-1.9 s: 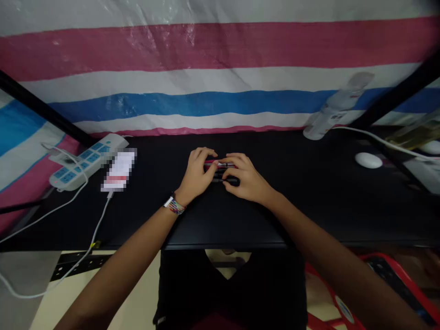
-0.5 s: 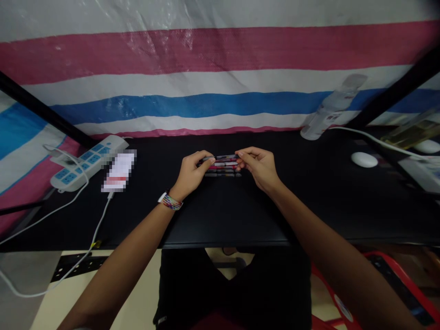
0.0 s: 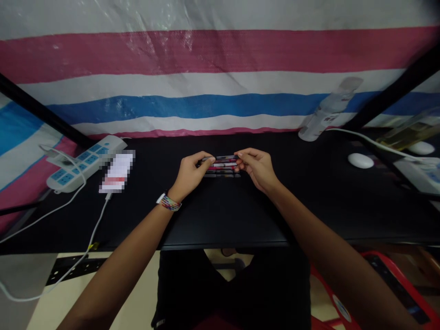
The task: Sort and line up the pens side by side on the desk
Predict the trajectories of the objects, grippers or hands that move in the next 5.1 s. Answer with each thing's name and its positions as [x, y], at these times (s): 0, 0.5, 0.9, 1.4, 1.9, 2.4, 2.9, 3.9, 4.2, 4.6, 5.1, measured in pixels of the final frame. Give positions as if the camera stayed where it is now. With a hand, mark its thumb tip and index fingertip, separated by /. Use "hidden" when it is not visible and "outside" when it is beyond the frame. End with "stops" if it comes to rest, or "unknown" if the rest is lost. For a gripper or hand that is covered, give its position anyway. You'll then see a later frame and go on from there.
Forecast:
black gel pen: [223, 158] [223, 156] [221, 156] [222, 154] [221, 154] [220, 146] [223, 145] [222, 152] stops
left hand: [214, 158]/[216, 161] [215, 159]/[219, 157] [213, 154]/[214, 160] [211, 151]/[210, 159] [207, 147]/[205, 163] [199, 148]/[201, 142] [199, 149]/[200, 143] [212, 155]/[210, 150] [211, 154]/[209, 146] [206, 150]/[207, 146] [208, 155]/[208, 155]
right hand: [236, 152]/[235, 154] [234, 152]/[234, 152] [232, 153]/[233, 153] [236, 150]/[236, 150] [237, 149]/[237, 149] [247, 146]/[247, 145] [251, 145]/[251, 143] [238, 149]/[238, 150] stops

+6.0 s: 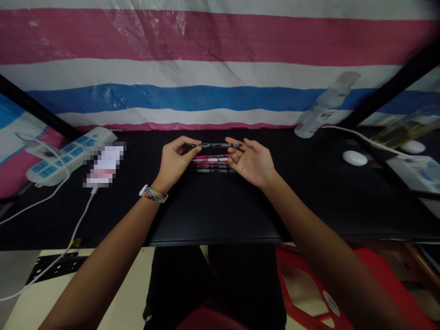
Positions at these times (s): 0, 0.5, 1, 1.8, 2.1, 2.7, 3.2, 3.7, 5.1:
right hand: [240, 138]/[229, 139] [237, 138]/[229, 134] [239, 136]/[233, 134] [234, 138]/[232, 133] [235, 141]/[236, 132] [240, 135]/[237, 133] [236, 141]/[237, 133] [237, 136]/[231, 133] [244, 138]/[234, 134]

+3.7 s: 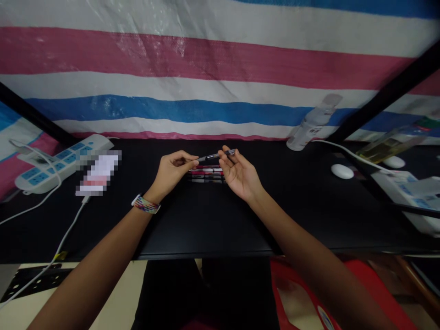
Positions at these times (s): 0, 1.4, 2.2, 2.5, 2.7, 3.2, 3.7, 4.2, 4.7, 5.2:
left hand: [202, 162]/[198, 159] [204, 163]/[200, 160] [206, 164]/[201, 161] [205, 164]/[205, 160] [206, 165]/[207, 165] [207, 166]/[208, 164] stops
right hand: [231, 149]/[225, 145] [238, 150]/[228, 147] [231, 154]/[229, 143] [224, 151]/[219, 152] [223, 153]/[219, 156] [224, 151]/[220, 156] [238, 146]/[221, 149] stops

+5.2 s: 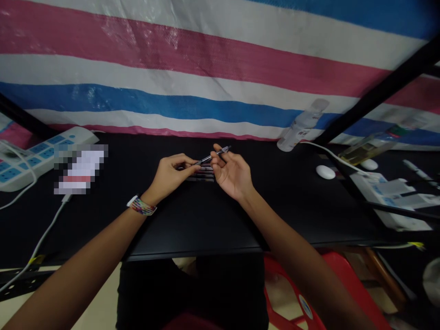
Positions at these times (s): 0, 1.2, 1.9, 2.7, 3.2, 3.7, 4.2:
left hand: [202, 167]/[200, 166] [195, 160]/[194, 154] [188, 160]/[190, 162] [190, 157]/[193, 154] [192, 153]/[196, 152] stops
right hand: [225, 150]/[216, 148] [221, 148]/[221, 153] [219, 162]/[212, 159] [219, 161]/[211, 159] [215, 159]/[207, 153] [214, 153]/[206, 150] [211, 153]/[204, 152]

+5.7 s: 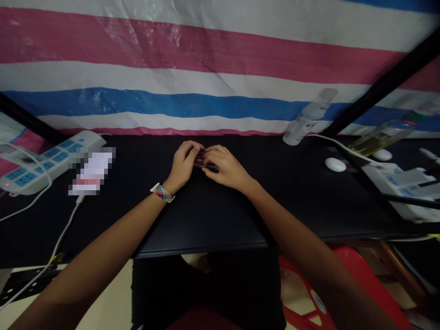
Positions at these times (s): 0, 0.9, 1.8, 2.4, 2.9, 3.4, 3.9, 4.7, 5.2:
black gel pen: [208, 168] [209, 145] [213, 146] [209, 146] [211, 144] [209, 142] [209, 144] [213, 140] [212, 139]
left hand: [198, 145]/[203, 150] [199, 144]/[200, 144] [204, 149]/[207, 147] [202, 146]/[203, 144] [203, 145]/[198, 147] [199, 142]/[194, 147] [199, 142]/[194, 140] [192, 140]/[190, 140] [189, 133]/[186, 145]
right hand: [204, 168]/[202, 169] [222, 140]/[221, 139] [224, 140]/[221, 143] [222, 140]/[221, 141] [225, 135]/[225, 138] [224, 137]/[224, 139] [226, 138]/[226, 139] [240, 136]/[238, 137] [242, 135]/[240, 135]

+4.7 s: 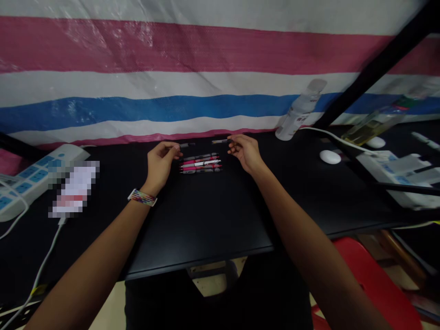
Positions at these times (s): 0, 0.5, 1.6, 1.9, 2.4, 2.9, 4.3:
left hand: [180, 145]/[178, 146] [176, 139]/[175, 151] [187, 150]/[184, 145] [186, 150]/[185, 145] [186, 149]/[186, 151] [187, 150]/[184, 147] [191, 152]/[187, 148]
right hand: [230, 137]/[229, 138] [232, 136]/[231, 136] [213, 143]/[213, 144] [212, 144]/[212, 144] [213, 145]/[213, 145] [222, 138]/[213, 136] [224, 137]/[218, 136]

